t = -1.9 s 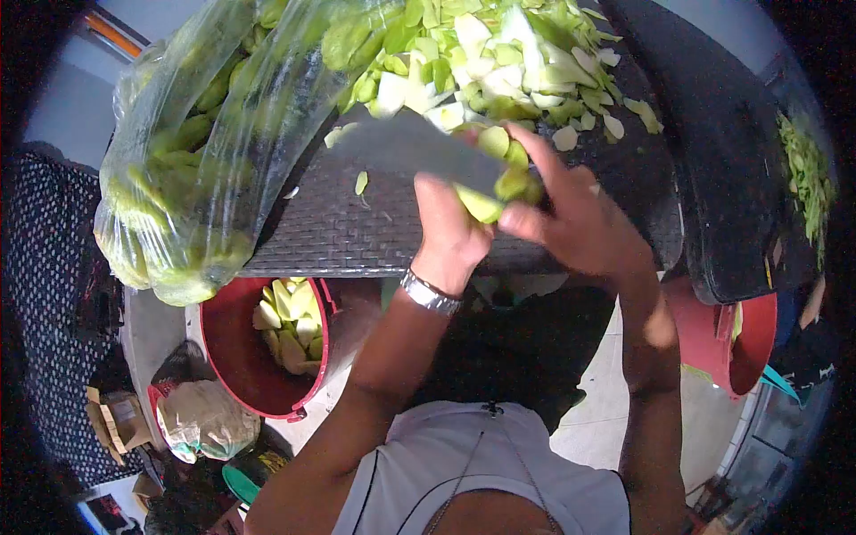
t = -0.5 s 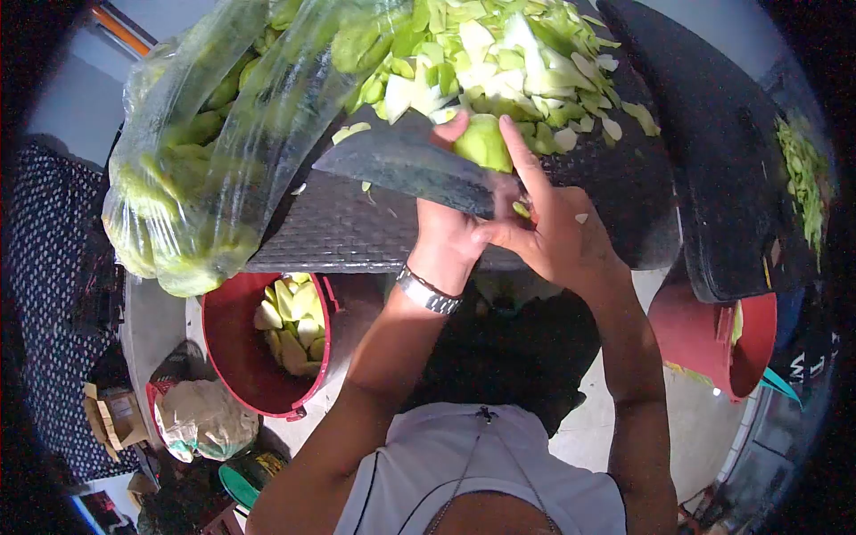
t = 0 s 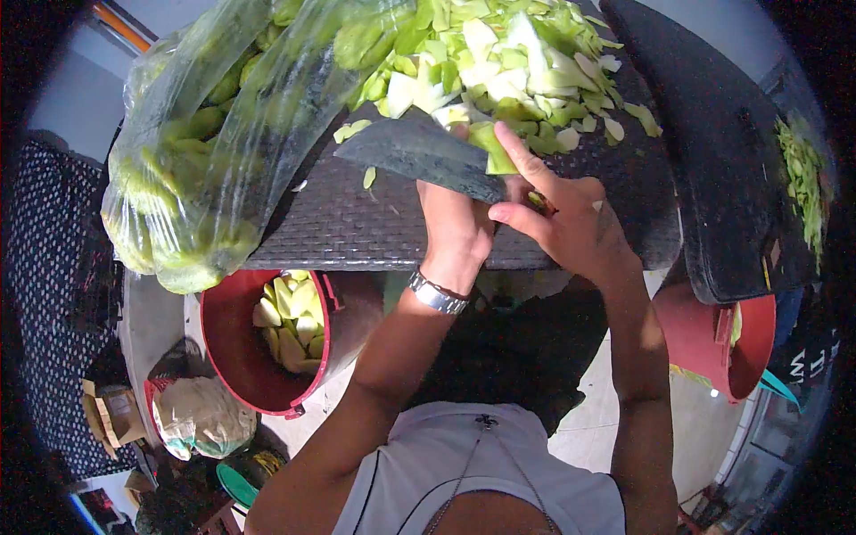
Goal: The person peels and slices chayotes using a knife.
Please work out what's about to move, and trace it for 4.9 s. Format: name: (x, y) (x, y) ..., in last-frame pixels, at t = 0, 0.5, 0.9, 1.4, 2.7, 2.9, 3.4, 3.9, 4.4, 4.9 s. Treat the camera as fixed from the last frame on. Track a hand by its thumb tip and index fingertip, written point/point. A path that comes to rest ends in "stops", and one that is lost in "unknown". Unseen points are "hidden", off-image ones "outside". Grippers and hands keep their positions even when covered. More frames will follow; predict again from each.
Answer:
large knife with red-brown handle: (435, 160) (443, 155) (444, 142) (488, 78) (463, 87) (506, 75) (464, 82) (408, 252) (415, 231) (412, 210)
chayote: (481, 147) (487, 145) (488, 158) (476, 159) (487, 171) (482, 173) (441, 181) (453, 192) (453, 186) (484, 179)
left hand: (442, 132)/(466, 129) (472, 126)/(469, 129) (477, 129)/(475, 126) (452, 113)/(488, 119) (524, 182)/(463, 153) (514, 185)/(458, 159) (411, 151)/(444, 150) (431, 153)/(466, 164) (431, 162)/(464, 165) (444, 164)/(477, 157)
right hand: (492, 223)/(509, 124) (493, 220)/(517, 119) (496, 202)/(514, 119) (497, 121)/(506, 147) (488, 138)/(496, 166) (491, 127)/(493, 129) (489, 152)/(509, 92) (466, 284)/(475, 164) (480, 270)/(473, 166) (483, 259)/(494, 141)

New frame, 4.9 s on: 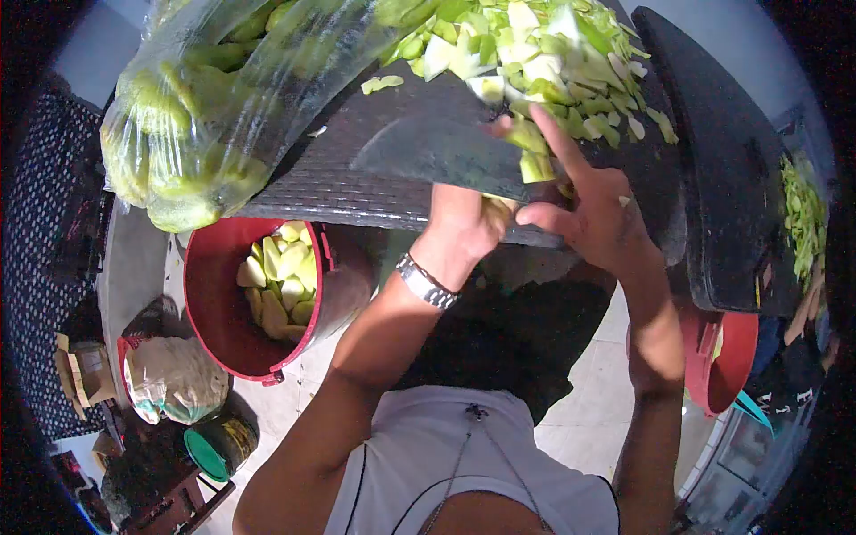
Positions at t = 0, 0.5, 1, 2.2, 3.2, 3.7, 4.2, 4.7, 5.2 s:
large knife with red-brown handle: (455, 158) (445, 171) (504, 78) (501, 101) (459, 155) (478, 87) (455, 132) (445, 122) (440, 124)
chayote: (522, 144) (507, 143) (528, 175) (494, 142) (515, 141) (491, 157) (502, 142) (493, 140) (500, 129)
left hand: (486, 122)/(517, 123) (487, 106)/(523, 123) (512, 121)/(517, 139) (469, 84)/(499, 89) (500, 103)/(534, 118) (472, 98)/(497, 104) (487, 111)/(481, 101) (432, 100)/(458, 96) (461, 95)/(478, 94)
right hand: (521, 218)/(546, 105) (507, 218)/(533, 109) (535, 144)/(539, 107) (530, 173)/(560, 111) (531, 216)/(543, 119) (529, 165)/(549, 101) (521, 200)/(534, 130) (507, 185)/(520, 103) (489, 193)/(519, 103)

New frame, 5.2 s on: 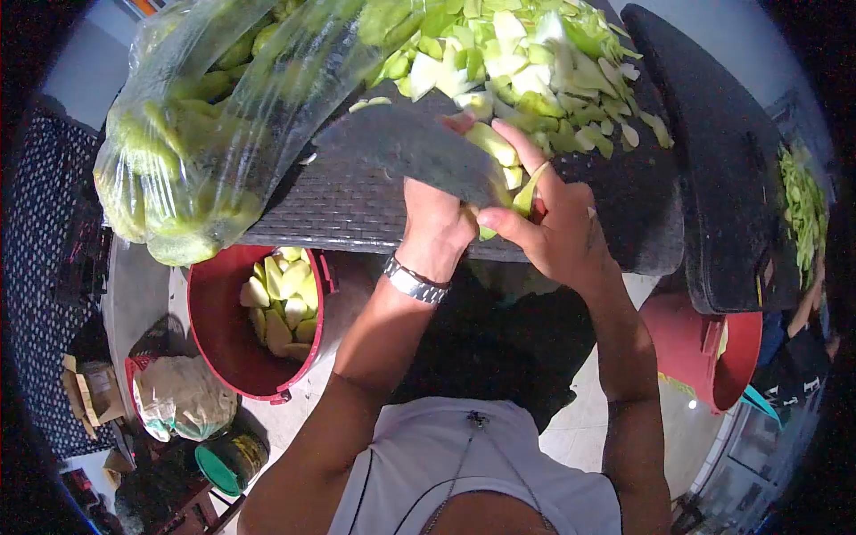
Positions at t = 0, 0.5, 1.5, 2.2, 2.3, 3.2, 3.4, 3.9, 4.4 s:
large knife with red-brown handle: (425, 154) (518, 87) (534, 139) (545, 144) (533, 145) (496, 73) (497, 44) (527, 67) (515, 144)
chayote: (487, 154) (443, 142) (373, 195) (463, 189) (439, 187) (338, 213) (335, 217) (412, 193) (495, 188)
pile of chayote peels: (516, 67) (516, 67) (516, 67) (516, 67) (516, 67) (485, 26) (491, 12) (511, 52) (511, 52)
left hand: (445, 122)/(464, 117) (409, 106)/(453, 114) (349, 151)/(391, 150) (488, 173)/(494, 118) (463, 170)/(476, 127) (318, 191)/(359, 162) (304, 184)/(350, 168) (381, 161)/(422, 157) (468, 141)/(459, 145)
right hand: (478, 222)/(505, 126) (555, 121)/(548, 113) (589, 171)/(614, 156) (586, 188)/(593, 165) (577, 190)/(584, 169) (545, 80)/(549, 66) (546, 39)/(549, 27) (567, 86)/(590, 104) (530, 223)/(535, 215)

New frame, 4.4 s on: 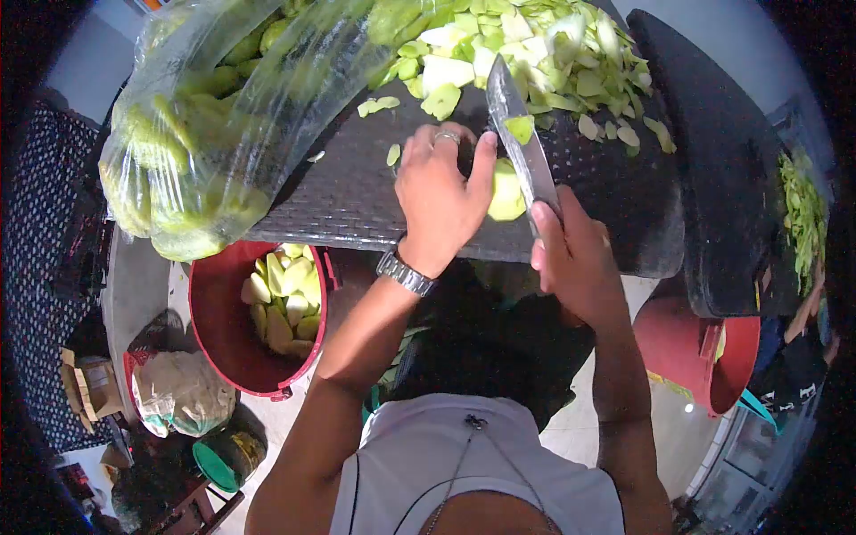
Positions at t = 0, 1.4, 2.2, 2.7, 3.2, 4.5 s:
large knife with red-brown handle: (524, 147) (530, 166) (491, 146) (548, 171) (594, 162) (528, 171)
chayote: (503, 190) (495, 174) (490, 160) (459, 161) (450, 126) (497, 180)
left hand: (478, 143)/(469, 147) (498, 174)/(489, 158) (501, 171)/(482, 145) (476, 179)/(466, 147) (407, 87)/(477, 92) (469, 128)/(508, 144)
right hand: (537, 225)/(542, 218) (536, 243)/(542, 223) (505, 216)/(509, 189) (551, 222)/(547, 229) (587, 211)/(578, 225) (543, 223)/(527, 219)

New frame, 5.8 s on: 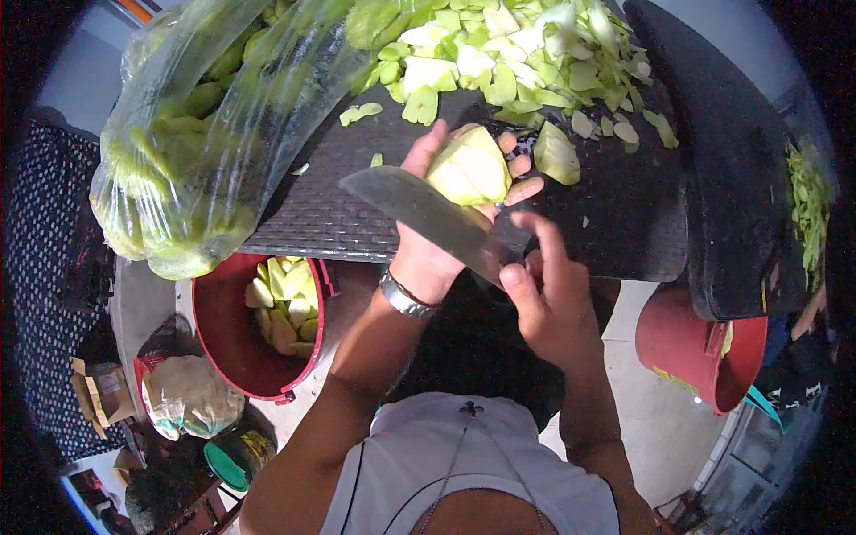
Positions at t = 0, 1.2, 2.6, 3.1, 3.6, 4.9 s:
large knife with red-brown handle: (435, 217) (490, 126) (443, 102) (509, 66) (502, 72) (384, 193)
chayote: (469, 167) (499, 201) (469, 176) (475, 182) (448, 160) (445, 164)
left hand: (431, 127)/(485, 123) (525, 222)/(511, 157) (444, 131)/(491, 157) (451, 130)/(489, 172) (414, 117)/(468, 136) (399, 138)/(452, 119)
right hand: (495, 268)/(522, 222) (515, 229)/(515, 216) (459, 212)/(478, 162) (477, 166)/(486, 171) (482, 154)/(492, 158) (446, 246)/(490, 170)

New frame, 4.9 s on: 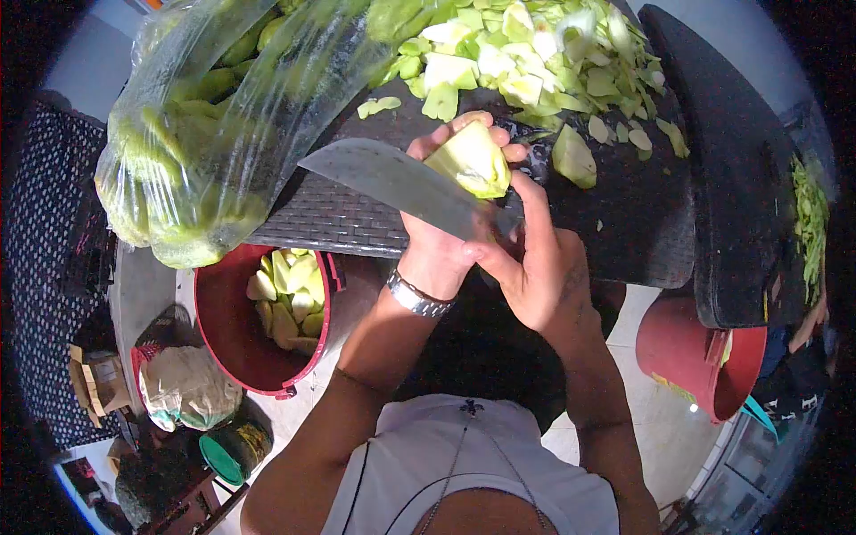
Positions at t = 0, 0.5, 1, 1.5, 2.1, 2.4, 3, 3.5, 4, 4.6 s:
large knife with red-brown handle: (408, 187) (428, 155) (508, 147) (524, 157) (526, 163) (522, 160) (507, 163) (600, 26) (584, 33) (702, 152)
chayote: (471, 160) (490, 180) (454, 156) (466, 175) (479, 192) (480, 186) (473, 177) (379, 211) hidden hidden
peeled chayote half: (574, 156) (574, 156) (574, 156) (574, 156) (574, 156) (574, 156) (574, 156) (574, 156) (574, 156) (610, 151)
left hand: (425, 132)/(480, 116) (440, 150)/(491, 138) (410, 103)/(477, 104) (431, 124)/(480, 129) (444, 131)/(481, 143) (451, 133)/(478, 140) (425, 110)/(491, 118) (359, 169)/(413, 170) (412, 244)/(392, 216) (617, 165)/(611, 141)
right hand: (469, 244)/(514, 170) (468, 228)/(522, 156) (541, 216)/(513, 230) (546, 213)/(525, 245) (541, 221)/(520, 241) (539, 221)/(518, 242) (533, 212)/(504, 249) (588, 49)/(606, 68) (596, 73)/(618, 89) (683, 186)/(665, 204)

